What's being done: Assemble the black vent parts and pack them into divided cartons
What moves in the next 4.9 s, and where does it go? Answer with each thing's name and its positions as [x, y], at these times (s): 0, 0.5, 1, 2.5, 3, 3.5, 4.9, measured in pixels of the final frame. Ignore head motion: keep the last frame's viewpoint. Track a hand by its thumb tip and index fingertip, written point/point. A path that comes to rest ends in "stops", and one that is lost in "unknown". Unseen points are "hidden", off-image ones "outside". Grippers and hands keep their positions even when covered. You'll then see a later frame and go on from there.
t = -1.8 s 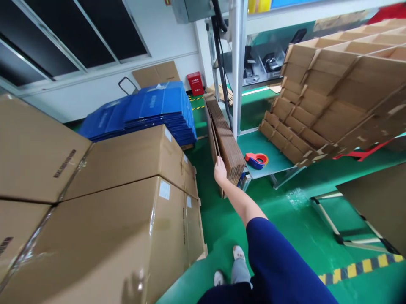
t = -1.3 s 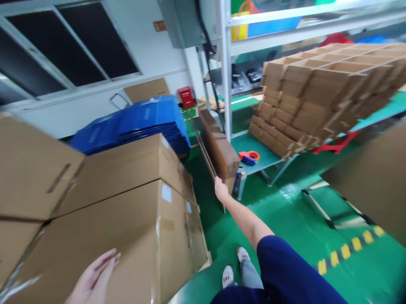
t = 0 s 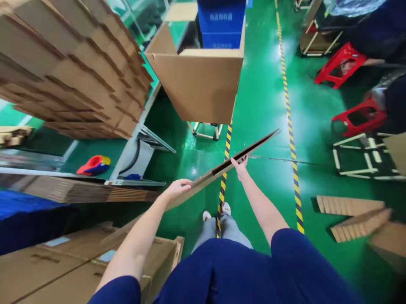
brown cardboard carton: [200, 184] [206, 184] [178, 197] [185, 198] [184, 197] [179, 195] hidden
red and blue tape dispenser: [94, 166] [94, 166] [94, 166] [94, 166] [94, 166] [96, 168] [156, 201]
left hand: [189, 188]/[192, 186] [162, 208]/[155, 213] unknown

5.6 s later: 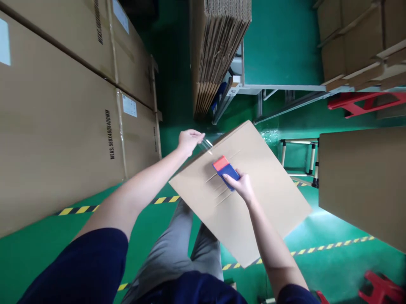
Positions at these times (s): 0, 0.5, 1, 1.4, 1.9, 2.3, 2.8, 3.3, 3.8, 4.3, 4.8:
brown cardboard carton: [240, 193] [242, 191] [261, 192] [252, 184] [299, 216] [304, 223] [293, 217] [293, 217] [272, 202] [280, 205] [274, 199]
red and blue tape dispenser: [226, 172] [226, 173] [234, 181] [288, 251] [284, 243] [278, 236] [295, 266] [295, 262] [287, 249] [245, 282] [223, 276]
left hand: [208, 135]/[202, 138] [210, 146]/[205, 139] [218, 141]/[214, 146] [234, 144]/[224, 134] [283, 218]/[284, 204] [274, 244]/[269, 235] [303, 253]/[291, 246] [330, 211]/[325, 210] [312, 200]/[311, 191] [317, 204]/[307, 196] [255, 249]/[262, 231]
right hand: [223, 175]/[231, 179] [223, 173]/[233, 180] [235, 189]/[237, 190] [288, 254]/[289, 256] [289, 254]/[287, 248] [278, 243]/[277, 242] [299, 271]/[288, 266] [302, 263]/[288, 260] [292, 251]/[280, 250] [247, 287]/[238, 285] [223, 275]/[217, 279]

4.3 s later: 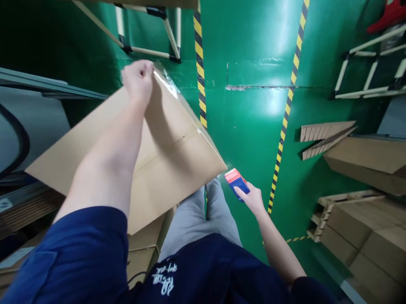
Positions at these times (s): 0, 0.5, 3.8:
brown cardboard carton: [146, 148] [145, 149] [111, 227]
red and blue tape dispenser: [237, 183] [247, 181] outside
left hand: [152, 65]/[152, 73] [204, 174]/[196, 155] unknown
right hand: [235, 188]/[239, 189] [244, 184]/[248, 187] outside

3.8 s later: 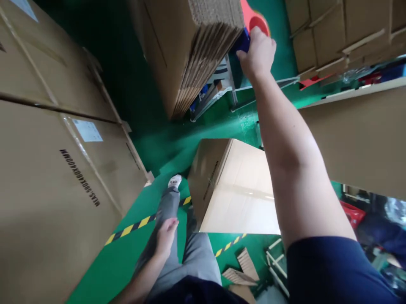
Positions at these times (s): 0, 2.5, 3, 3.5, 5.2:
brown cardboard carton: [232, 186] [232, 186] [277, 200] [313, 212] [303, 204]
red and blue tape dispenser: [252, 27] [258, 44] stops
right hand: [237, 44]/[252, 34] [191, 211]/[187, 199] [281, 226]/[275, 226] [285, 226]/[276, 221] [298, 185]/[288, 175]

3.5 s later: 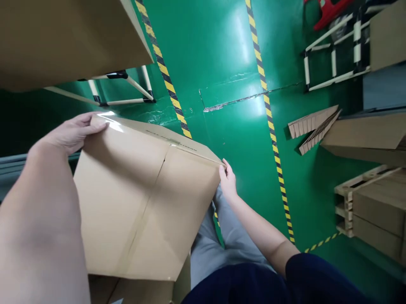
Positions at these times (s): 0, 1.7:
brown cardboard carton: [146, 198] [149, 189]
left hand: [111, 122]/[110, 117] [99, 115]/[104, 113]
right hand: [220, 167]/[222, 160] [147, 135]/[146, 129]

